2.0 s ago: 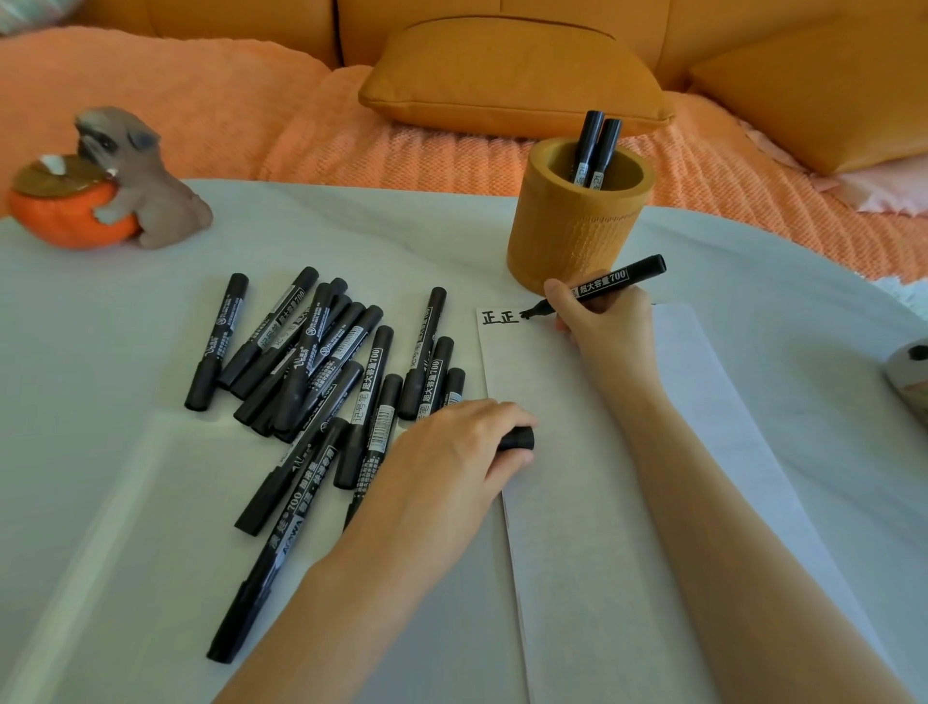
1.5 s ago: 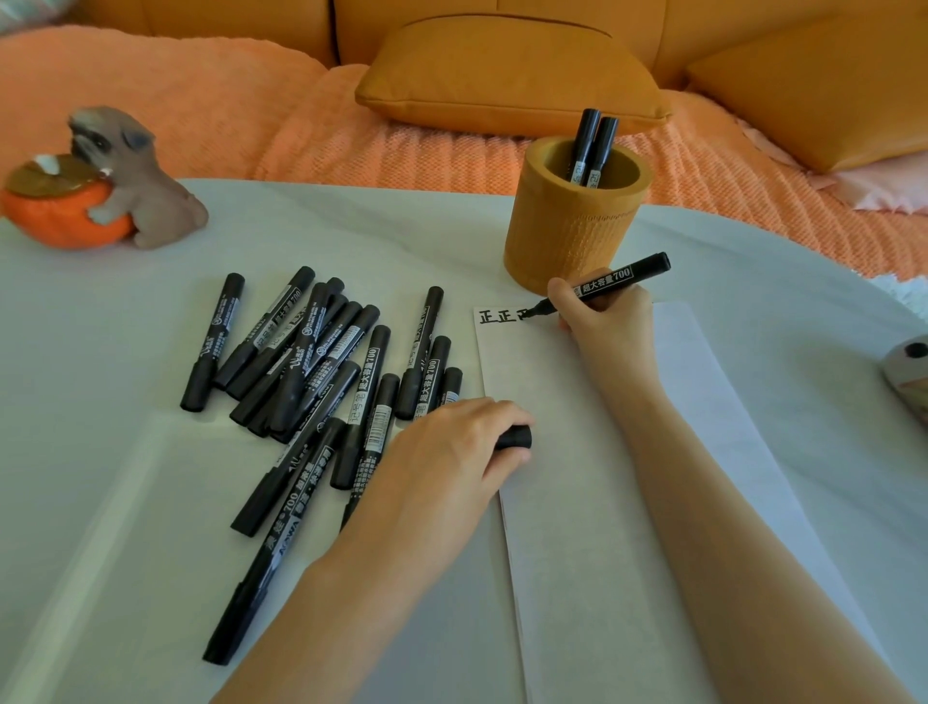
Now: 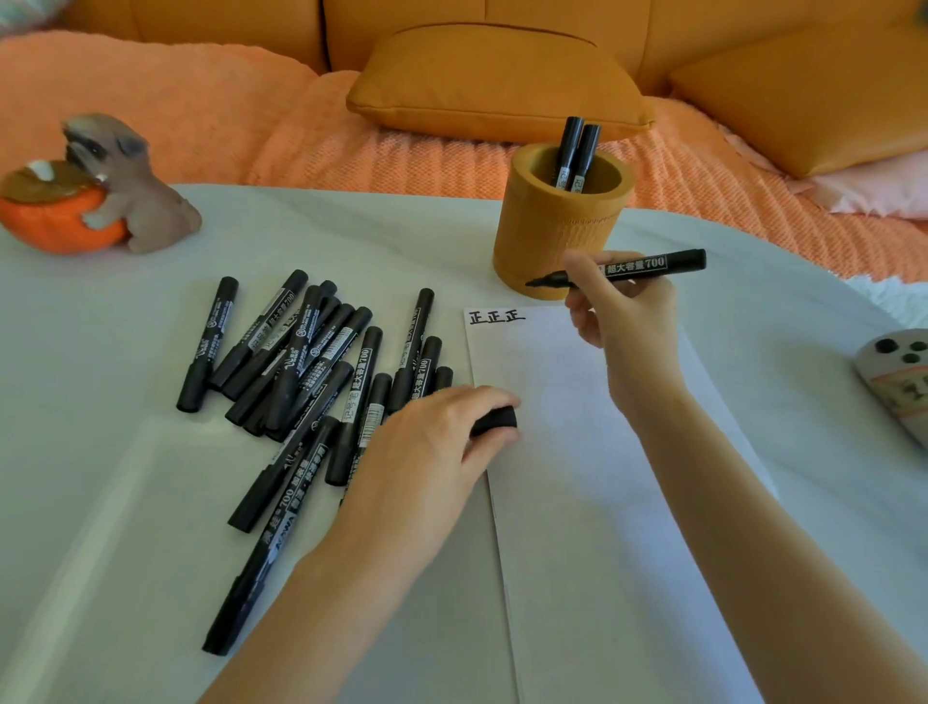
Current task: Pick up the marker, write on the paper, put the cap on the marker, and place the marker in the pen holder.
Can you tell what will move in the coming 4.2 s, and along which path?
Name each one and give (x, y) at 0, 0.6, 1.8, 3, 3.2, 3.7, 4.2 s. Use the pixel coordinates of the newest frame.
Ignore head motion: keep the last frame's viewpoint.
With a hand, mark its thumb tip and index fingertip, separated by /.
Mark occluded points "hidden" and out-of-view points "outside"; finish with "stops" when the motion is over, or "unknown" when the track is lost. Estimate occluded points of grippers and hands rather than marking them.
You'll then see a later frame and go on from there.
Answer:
black marker: (621, 269) (613, 350) (559, 363) (617, 198) (642, 116) (629, 99) (623, 87)
black marker cap: (494, 421) (476, 389) (482, 408) (640, 149) (684, 54) (669, 29) (658, 28)
black marker: (441, 380) (441, 380) (441, 380) (441, 380) (441, 380) (441, 380) (460, 408)
left hand: (524, 430)/(529, 400) (516, 400)/(493, 376) (527, 410)/(504, 402) (449, 392)/(448, 369) (460, 411)/(447, 378) (461, 457)/(447, 400) (462, 426)/(456, 398)
right hand: (569, 253)/(576, 268) (582, 307)/(570, 353) (532, 339)/(537, 378) (593, 197)/(619, 175) (631, 108)/(674, 67) (641, 79)/(717, 6) (630, 82)/(695, 2)

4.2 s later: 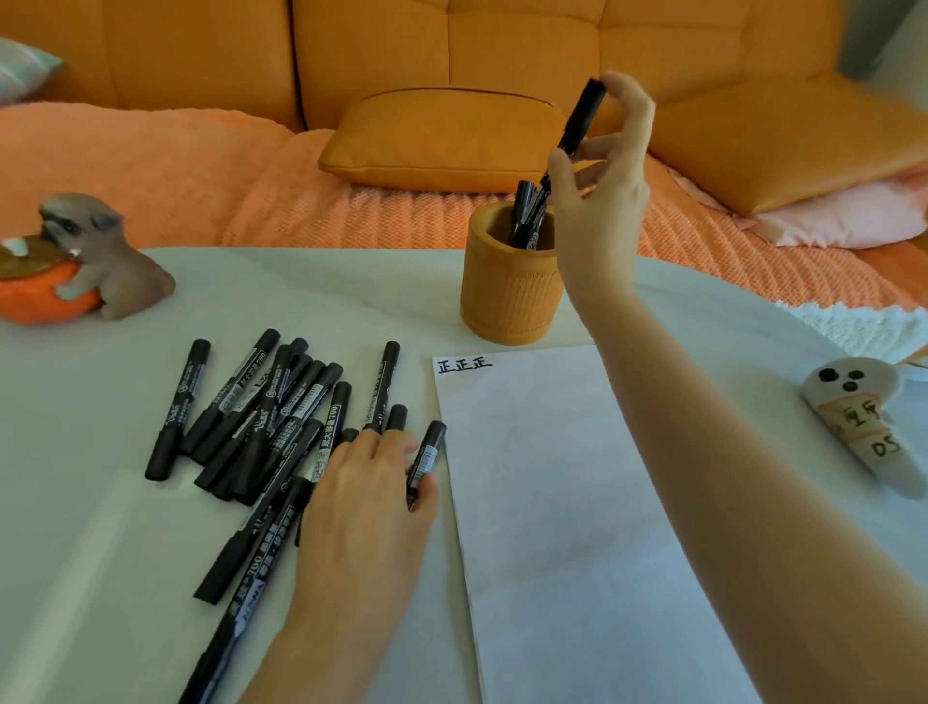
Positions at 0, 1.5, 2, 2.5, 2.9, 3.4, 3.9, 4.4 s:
black marker: (558, 163) (532, 219) stops
black marker: (423, 464) (466, 393) (480, 388) (495, 381) (581, 329) (565, 323) (559, 329) (554, 331)
black marker cap: hidden (409, 444) (416, 451) (420, 454) (445, 454) (455, 486) stops
left hand: (431, 478)/(424, 450) (459, 428)/(457, 428) (465, 430)/(448, 454) (477, 429)/(475, 431) (473, 457)/(480, 412) (495, 485)/(491, 456) stops
right hand: (567, 155)/(615, 89) (493, 328)/(468, 365) (503, 333)/(482, 375) (443, 376)/(461, 398) (552, 319)/(527, 320) (525, 319)/(529, 350) (521, 324)/(528, 348) (515, 327)/(523, 353)

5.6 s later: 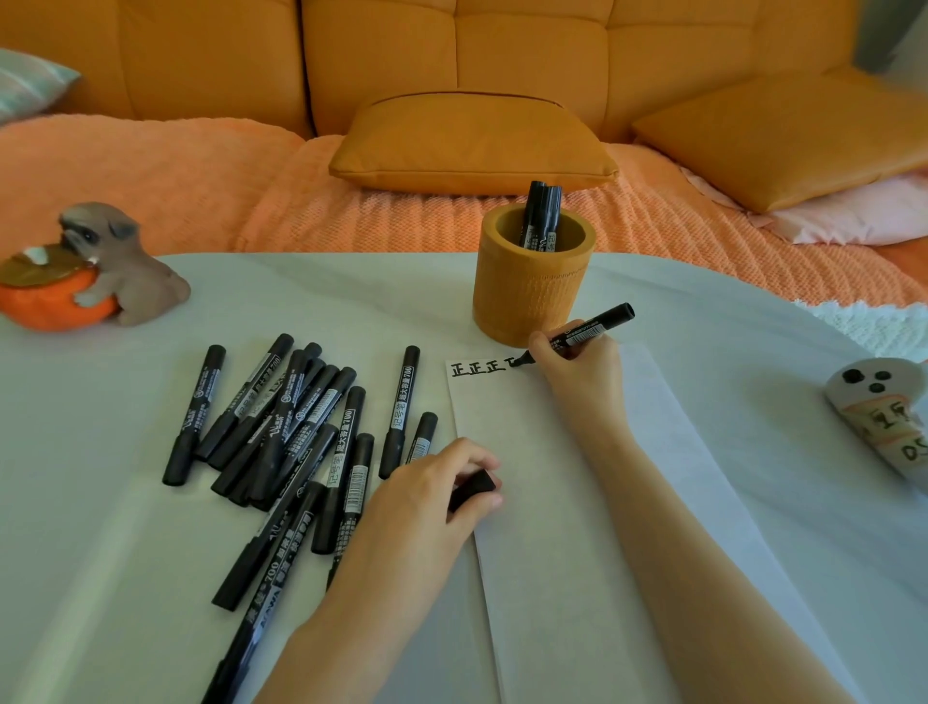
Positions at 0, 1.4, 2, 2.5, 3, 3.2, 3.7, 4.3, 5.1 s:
black marker: (574, 335) (573, 336) (574, 336) (584, 334) (601, 330) (600, 337) (558, 385) (531, 419) (479, 400)
black marker cap: (471, 489) (472, 488) (471, 489) (471, 488) (470, 476) (466, 461) (465, 448) (469, 467) (427, 436)
left hand: (509, 490)/(507, 463) (509, 490)/(508, 465) (509, 489)/(508, 465) (510, 490)/(508, 463) (509, 485)/(495, 456) (506, 475)/(479, 447) (502, 452)/(488, 434) (510, 472)/(503, 463) (472, 423)/(475, 430)
right hand: (537, 338)/(553, 357) (533, 339)/(546, 366) (535, 340)/(551, 358) (543, 338)/(557, 353) (572, 295)/(570, 343) (558, 313)/(571, 349) (515, 376)/(535, 412) (504, 404)/(531, 441) (495, 392)/(494, 376)

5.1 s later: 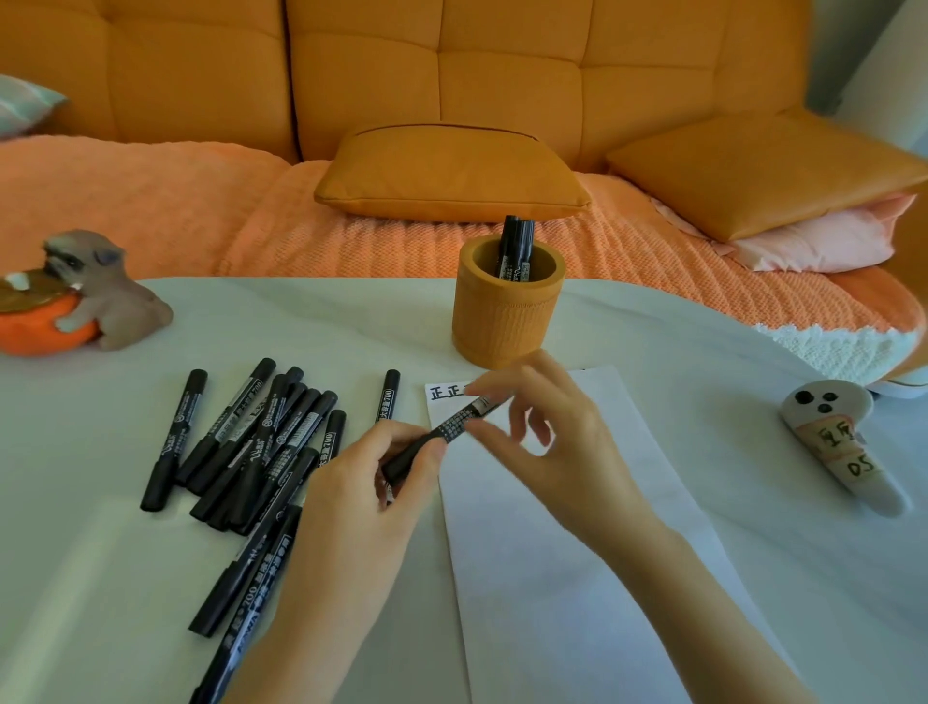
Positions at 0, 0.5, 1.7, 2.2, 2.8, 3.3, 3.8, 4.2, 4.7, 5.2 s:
black marker: (452, 427) (498, 373) (517, 247) stops
black marker cap: (405, 460) (490, 339) (518, 229) hidden hidden hidden hidden hidden hidden hidden
black marker: hidden hidden (407, 481) (423, 448) (454, 431) (462, 430) (464, 429) (498, 408) (580, 360) (567, 359)
black marker cap: hidden hidden hidden hidden (402, 481) (411, 481) (407, 489) (409, 481) (444, 510) (442, 512)
left hand: (447, 447)/(450, 453) (428, 444)/(425, 460) (414, 491)/(409, 459) (431, 464)/(429, 427) (448, 467)/(447, 468) (455, 467)/(444, 480) (463, 466)/(450, 486) (448, 456)/(448, 450) (474, 515)/(480, 478) (470, 518)/(477, 488)
right hand: (470, 417)/(469, 402) (487, 380)/(490, 364) (523, 248)/(529, 261) (498, 307)/(492, 348) (476, 381)/(458, 408) (483, 380)/(467, 409) (487, 375)/(472, 408) (474, 390)/(483, 406) (540, 352)/(543, 364) (535, 349)/(538, 376)

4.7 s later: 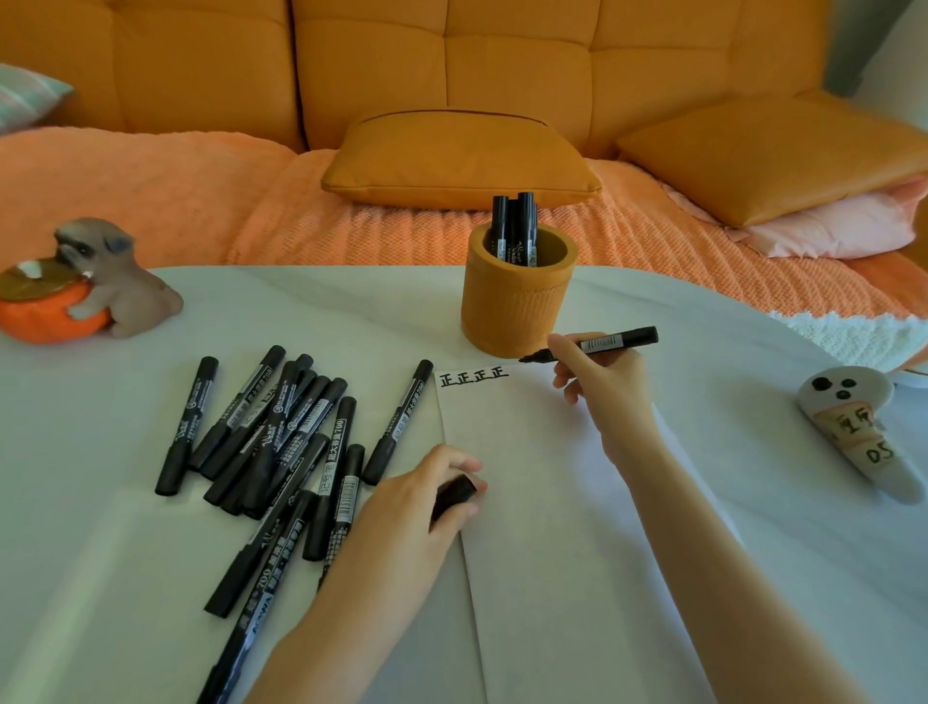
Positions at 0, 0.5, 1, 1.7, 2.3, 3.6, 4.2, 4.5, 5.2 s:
black marker: (592, 345) (578, 344) (572, 345) (576, 345) (577, 348) (571, 347) (578, 349) (573, 349) (584, 347)
right hand: (550, 338)/(553, 350) (545, 335)/(549, 362) (537, 337)/(544, 362) (542, 337)/(548, 362) (543, 349)/(546, 368) (537, 341)/(541, 367) (543, 348)/(549, 366) (539, 348)/(545, 370) (551, 348)/(562, 367)

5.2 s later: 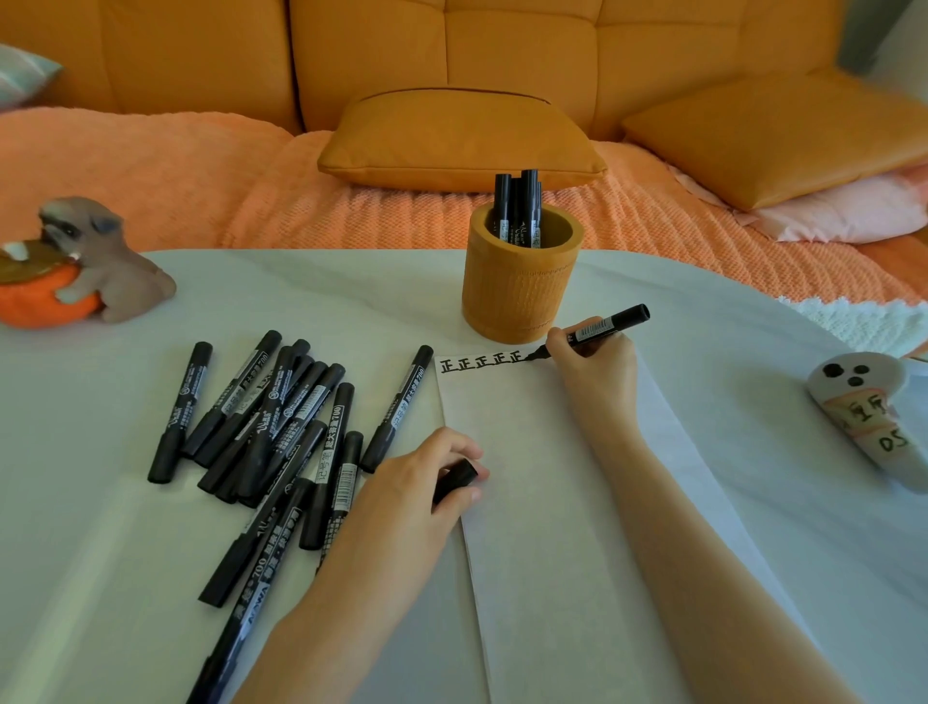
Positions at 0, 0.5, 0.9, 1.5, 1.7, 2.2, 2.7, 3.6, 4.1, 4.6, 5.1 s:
black marker: (589, 332) (602, 330) (586, 360) (515, 399) (517, 400) (511, 404) (462, 401) (575, 236) (560, 174) (532, 201) (527, 213)
black marker cap: (454, 479) (456, 477) (446, 459) (454, 447) (453, 449) (452, 452) (420, 417) (608, 183) (582, 129) (538, 176) (528, 190)
black marker: (397, 408) (397, 408) (397, 408) (397, 408) (397, 408) (397, 408) (397, 408) (397, 408) (409, 394) (412, 399) (417, 398)
left hand: (486, 485)/(489, 457) (487, 480)/(489, 448) (481, 469)/(454, 438) (486, 459)/(472, 419) (487, 460)/(467, 437) (483, 454)/(470, 441) (452, 417)/(451, 404) (410, 444)/(413, 407) (400, 457)/(413, 410) (404, 451)/(409, 406) (399, 442)/(396, 389)
right hand: (555, 333)/(566, 353) (565, 320)/(568, 340) (553, 337)/(550, 362) (485, 375)/(498, 418) (492, 381)/(508, 426) (482, 384)/(501, 434) (486, 383)/(492, 379) (575, 219)/(619, 166) (564, 170)/(597, 103) (532, 203)/(543, 149) (530, 206)/(537, 187)

